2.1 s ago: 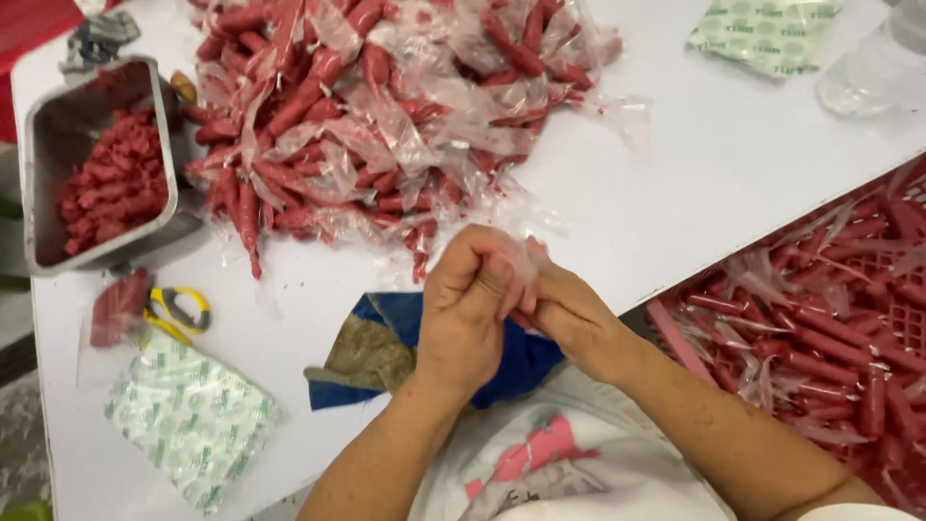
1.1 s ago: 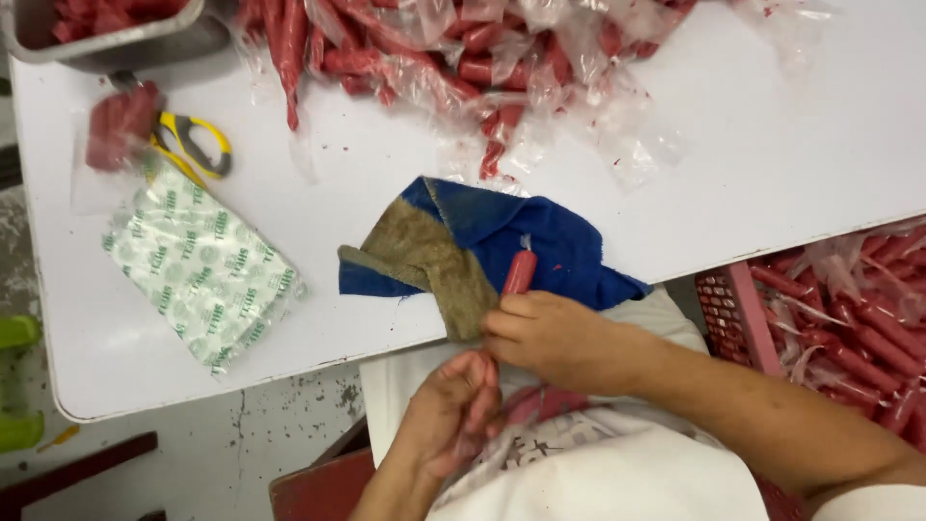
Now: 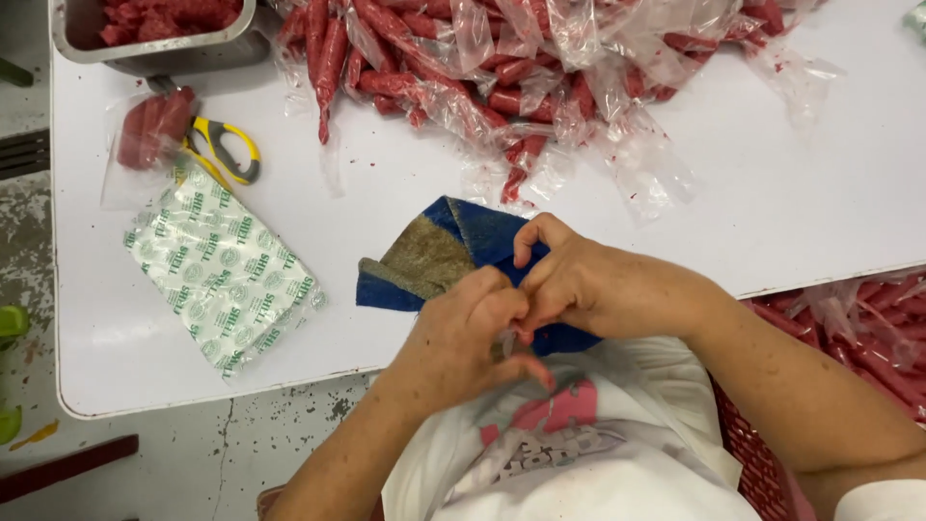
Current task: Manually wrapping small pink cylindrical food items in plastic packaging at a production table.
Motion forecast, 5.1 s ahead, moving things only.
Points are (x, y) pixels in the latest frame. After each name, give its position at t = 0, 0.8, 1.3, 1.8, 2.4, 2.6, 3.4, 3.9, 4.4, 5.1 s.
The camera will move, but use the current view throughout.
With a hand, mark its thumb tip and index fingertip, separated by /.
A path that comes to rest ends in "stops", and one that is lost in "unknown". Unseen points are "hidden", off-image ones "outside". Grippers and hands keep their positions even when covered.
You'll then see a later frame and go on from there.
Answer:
pink sausage in clear plastic: hidden hidden (465, 115) (542, 287) (534, 388) (526, 281) (532, 295) (530, 358) hidden hidden
pink sausage in clear plastic: hidden hidden hidden (449, 92) (449, 92) (449, 92) (449, 92) (449, 92) (472, 106) (504, 341)
left hand: (556, 381)/(521, 314) (540, 327)/(553, 320) (442, 97)/(471, 79) (508, 294)/(566, 313) (541, 354)/(570, 346) (557, 340)/(565, 339) (562, 347)/(547, 310) (487, 261)/(497, 264) (491, 144)/(491, 137) (366, 300)/(437, 232)
right hand: (525, 331)/(526, 354) (526, 316)/(511, 282) (746, 271)/(722, 221) (590, 261)/(574, 278) (604, 364)/(590, 345) (562, 303)/(553, 294) (526, 294)/(522, 282) (510, 325)/(495, 344) (747, 252)/(716, 210) (537, 292)/(535, 302)

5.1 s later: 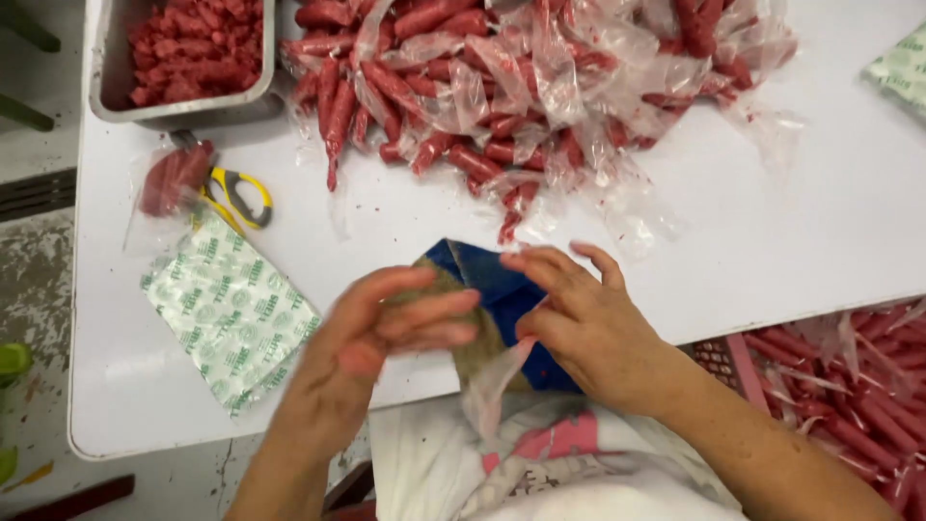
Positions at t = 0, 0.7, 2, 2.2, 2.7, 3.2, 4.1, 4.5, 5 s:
pink sausage in clear plastic: (495, 379) (509, 451) (514, 333) (526, 325) (801, 357) hidden hidden hidden hidden
pink sausage in clear plastic: hidden hidden hidden hidden (491, 160) (563, 309) (520, 409) (496, 405) (521, 378)
left hand: (364, 347)/(431, 279) (520, 416)/(524, 392) (499, 342)/(459, 294) (518, 325)/(529, 327) (507, 193)/(502, 144) (538, 202)/(548, 191) (512, 492)/(512, 498) (528, 405)/(537, 435) (553, 440)/(521, 369)
right hand: (528, 328)/(526, 338) (546, 410)/(534, 396) (519, 329)/(529, 305) (517, 329)/(514, 297) (844, 392)/(829, 362) (568, 219)/(543, 247) (542, 471)/(528, 483) (534, 374)/(529, 362) (533, 391)/(522, 402)

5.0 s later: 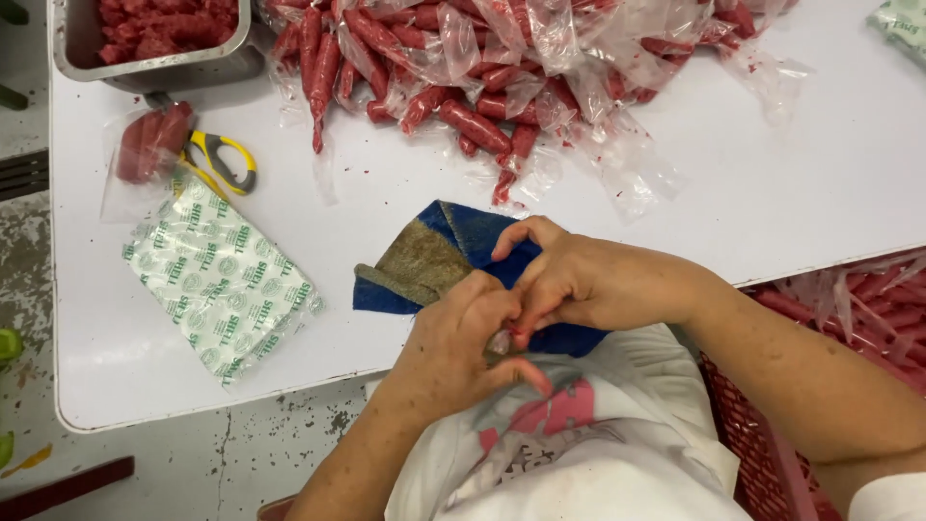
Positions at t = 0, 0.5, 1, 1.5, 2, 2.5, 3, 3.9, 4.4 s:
pink sausage in clear plastic: (517, 327) (497, 273) (622, 209) hidden hidden hidden hidden hidden hidden
pink sausage in clear plastic: (475, 126) (475, 126) (475, 126) (462, 117) (520, 161) (514, 297) (560, 440) (524, 301) (530, 283)
left hand: (549, 387)/(516, 320) (508, 288)/(500, 272) (649, 184)/(654, 198) (555, 189)/(536, 163) (552, 86)/(543, 104) (423, 280)/(443, 213) (523, 412)/(543, 408) (545, 336)/(519, 307) (532, 293)/(539, 286)
right hand: (529, 338)/(518, 350) (505, 298)/(518, 267) (592, 266)/(586, 205) (874, 366)/(869, 355) (546, 134)/(520, 97) (568, 280)/(546, 289) (628, 448)/(615, 460) (542, 317)/(522, 326) (530, 299)/(553, 280)

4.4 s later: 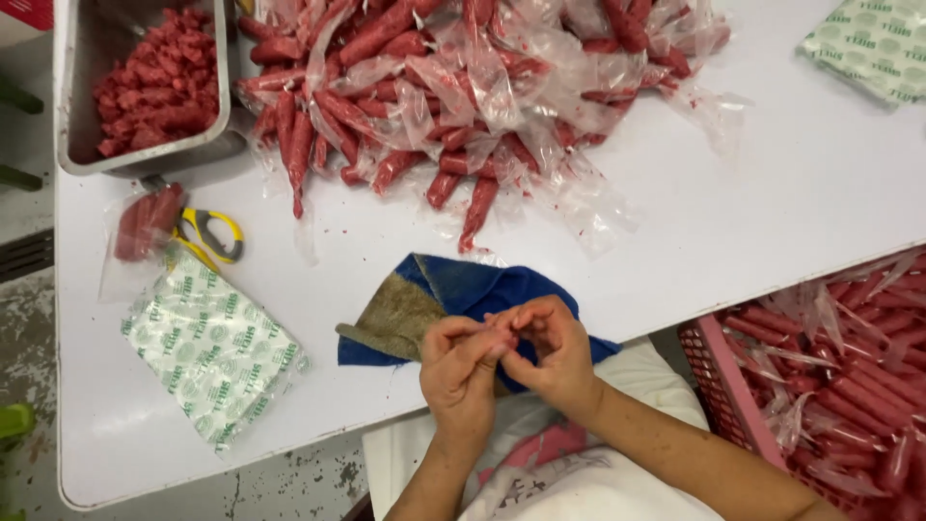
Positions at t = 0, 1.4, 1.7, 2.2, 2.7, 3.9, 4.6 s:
pink sausage in clear plastic: (466, 165) (496, 386) (521, 367) (496, 318) (509, 351) hidden hidden
pink sausage in clear plastic: hidden hidden hidden hidden hidden (613, 39) (558, 328)
left hand: (498, 344)/(504, 336) (409, 388)/(449, 334) (509, 451)/(500, 475) (512, 364)/(512, 366) (528, 373)/(497, 355) (591, 47)/(607, 42) (555, 283)/(561, 290)
right hand: (501, 347)/(521, 327) (540, 336)/(539, 344) (539, 415)/(522, 433) (533, 342)/(512, 339) (515, 362)/(494, 362) (793, 317)/(763, 282) (569, 331)/(568, 353)

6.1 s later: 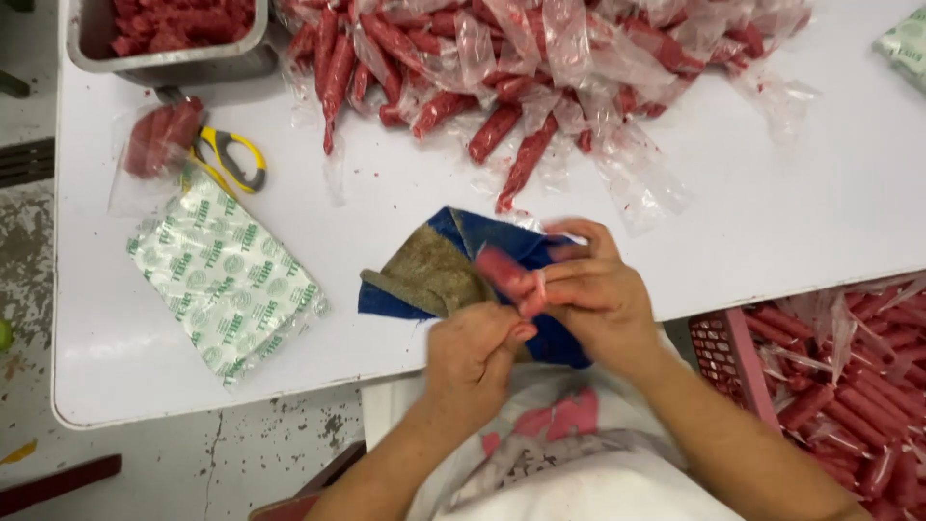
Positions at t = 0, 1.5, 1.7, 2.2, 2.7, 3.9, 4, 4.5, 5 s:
pink sausage in clear plastic: hidden (498, 30) (530, 57) (522, 275) (549, 401) (518, 318) (516, 323) (551, 331) hidden
pink sausage in clear plastic: hidden hidden hidden (509, 141) (509, 141) (509, 141) (509, 141) (509, 141) (569, 131)
left hand: (528, 328)/(527, 334) (489, 52)/(515, 7) outside (495, 242)/(497, 282) (517, 467)/(529, 463) (538, 344)/(510, 316) (539, 335)/(510, 324) (541, 297)/(552, 315) (580, 153)/(603, 153)
right hand: (538, 302)/(523, 304) (785, 333)/(786, 281) (702, 170)/(678, 124) (562, 274)/(538, 292) (575, 454)/(563, 473) (519, 331)/(506, 334) (516, 322)/(514, 318) (547, 321)/(527, 293) (711, 250)/(695, 202)

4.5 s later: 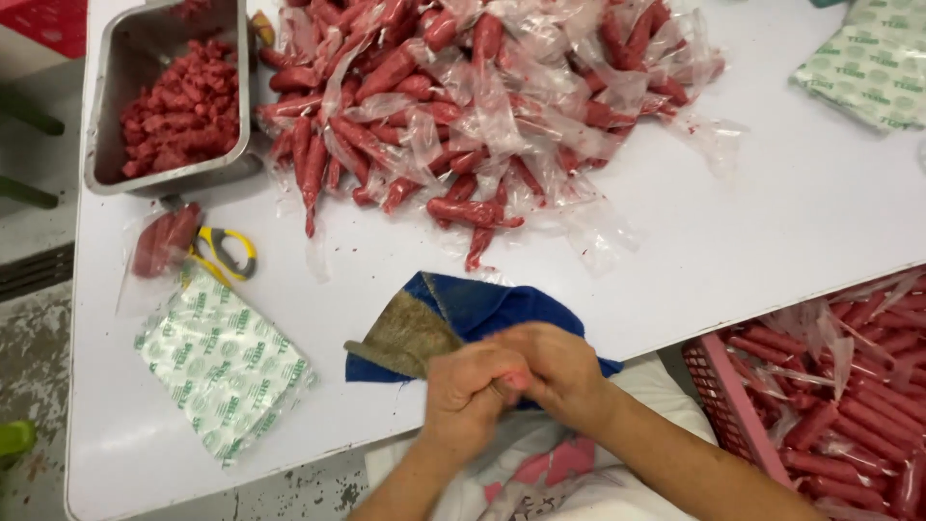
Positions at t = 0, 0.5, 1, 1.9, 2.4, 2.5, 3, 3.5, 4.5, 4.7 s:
pink sausage in clear plastic: (467, 213) (514, 193) (523, 376) (484, 444) (496, 376) (494, 380) (503, 363) (485, 332) hidden hidden
pink sausage in clear plastic: (459, 192) (459, 192) (459, 192) (459, 192) (459, 192) (459, 192) (459, 192) (459, 192) (489, 242) (512, 299)
left hand: (499, 349)/(514, 364) (528, 211)/(548, 208) (478, 418)/(507, 422) (491, 408)/(508, 418) (480, 372)/(477, 362) (496, 391)/(487, 355) (531, 403)/(504, 360) (479, 352)/(457, 321) (470, 255)/(483, 211) (425, 270)/(446, 262)
right hand: (513, 370)/(494, 344) (653, 287)/(635, 243) (547, 346)/(537, 371) (520, 403)/(508, 398) (496, 380)/(497, 395) (496, 386)/(498, 400) (512, 390)/(508, 396) (489, 344)/(509, 319) (482, 287)/(492, 185) (507, 322)/(481, 259)

